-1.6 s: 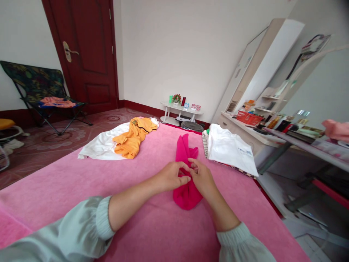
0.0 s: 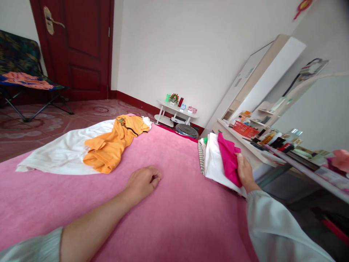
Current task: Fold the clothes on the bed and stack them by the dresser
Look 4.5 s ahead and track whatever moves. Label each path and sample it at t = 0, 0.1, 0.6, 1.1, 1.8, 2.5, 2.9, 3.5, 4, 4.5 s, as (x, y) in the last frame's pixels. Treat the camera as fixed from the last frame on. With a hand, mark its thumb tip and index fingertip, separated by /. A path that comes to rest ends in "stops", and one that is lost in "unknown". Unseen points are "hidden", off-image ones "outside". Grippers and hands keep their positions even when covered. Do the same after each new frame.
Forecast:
magenta shirt: (229, 159) (230, 159) (227, 158) (222, 161) (232, 169) (256, 187) stops
orange T-shirt with black trim: (116, 143) (116, 143) (116, 143) (116, 143) (116, 143) (116, 143) (116, 143) (116, 140) (134, 153) (161, 225)
left hand: (157, 179)/(161, 180) (157, 179)/(161, 181) (157, 179)/(161, 181) (156, 179)/(161, 181) (157, 179)/(161, 180) (157, 178)/(160, 181) (157, 181)/(160, 183) (101, 147)/(94, 138) (161, 170)/(168, 167) (160, 191)/(165, 180)
right hand: (239, 157)/(234, 156) (239, 160)/(237, 161) (236, 154)/(235, 154) (219, 152)/(219, 149) unknown

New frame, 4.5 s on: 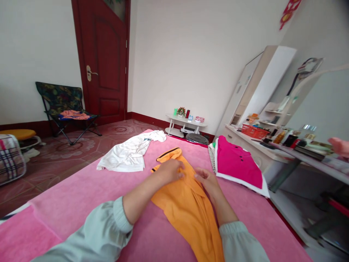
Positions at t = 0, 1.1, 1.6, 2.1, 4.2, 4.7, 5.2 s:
orange T-shirt with black trim: (185, 204) (189, 195) (194, 199) (187, 198) (185, 176) stops
left hand: (182, 178)/(184, 172) (178, 159)/(177, 158) (169, 166)/(171, 165) (181, 153)/(180, 155) (165, 160)/(165, 156) (164, 167)/(165, 164) (163, 166)/(164, 164)
right hand: (194, 175)/(194, 170) (229, 161)/(229, 161) unknown

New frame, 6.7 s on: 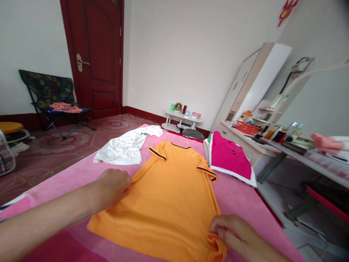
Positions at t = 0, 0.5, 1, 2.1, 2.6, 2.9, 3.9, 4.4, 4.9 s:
orange T-shirt with black trim: (170, 198) (174, 195) (172, 190) (174, 189) (172, 191) (172, 191) (167, 195) (168, 195) (172, 194)
left hand: (126, 193)/(131, 190) (180, 177)/(179, 165) (152, 146)/(150, 144) (167, 153)/(163, 147) (167, 153)/(163, 148) (165, 155)/(161, 150) (113, 185)/(113, 192) (98, 215)/(120, 204) (104, 207)/(115, 206)
right hand: (217, 229)/(213, 238) (190, 176)/(193, 167) (204, 169)/(207, 162) (192, 153)/(194, 152) (185, 155)/(189, 150) (186, 164)/(190, 158) (187, 167)/(190, 161) (186, 168)/(190, 162) (219, 249)/(207, 227)

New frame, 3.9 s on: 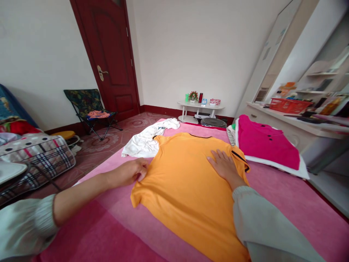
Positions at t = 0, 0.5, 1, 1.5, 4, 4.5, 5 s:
orange T-shirt with black trim: (191, 186) (192, 186) (196, 185) (193, 186) (194, 190) (201, 178) (200, 186)
left hand: (138, 176)/(139, 182) (129, 201)/(145, 193) (132, 195)/(141, 195) (135, 186)/(138, 178) (165, 185)/(159, 188) (207, 215)/(211, 208) (202, 158)/(199, 148)
right hand: (209, 158)/(212, 151) (209, 159)/(212, 152) (259, 251)/(240, 223) (220, 217)/(218, 217) unknown

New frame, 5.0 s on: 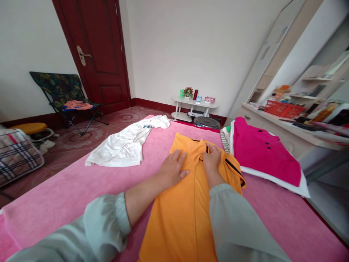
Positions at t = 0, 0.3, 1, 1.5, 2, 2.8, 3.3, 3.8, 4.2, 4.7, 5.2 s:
orange T-shirt with black trim: (188, 193) (189, 193) (193, 194) (192, 203) (192, 203) (190, 197) (192, 199) (194, 202) (196, 204) (192, 200) (195, 204)
right hand: (206, 152)/(206, 143) (209, 151)/(208, 144) (181, 147)/(176, 144) (172, 143)/(176, 136) (179, 160)/(181, 153) (208, 168)/(205, 159) unknown

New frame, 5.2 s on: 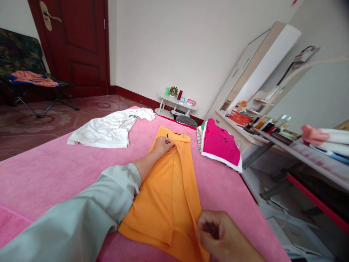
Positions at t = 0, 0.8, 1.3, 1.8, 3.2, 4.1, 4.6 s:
orange T-shirt with black trim: (170, 186) (167, 182) (172, 177) (174, 176) (171, 179) (171, 178) (172, 182)
left hand: (175, 143)/(174, 143) (167, 137)/(167, 136) (164, 141)/(169, 136) (162, 139)/(166, 130) (160, 140)/(162, 133) (161, 141)/(164, 140) (165, 141)/(164, 141)
right hand: (195, 236)/(203, 239) (177, 162)/(179, 167) (189, 139)/(188, 136) unknown

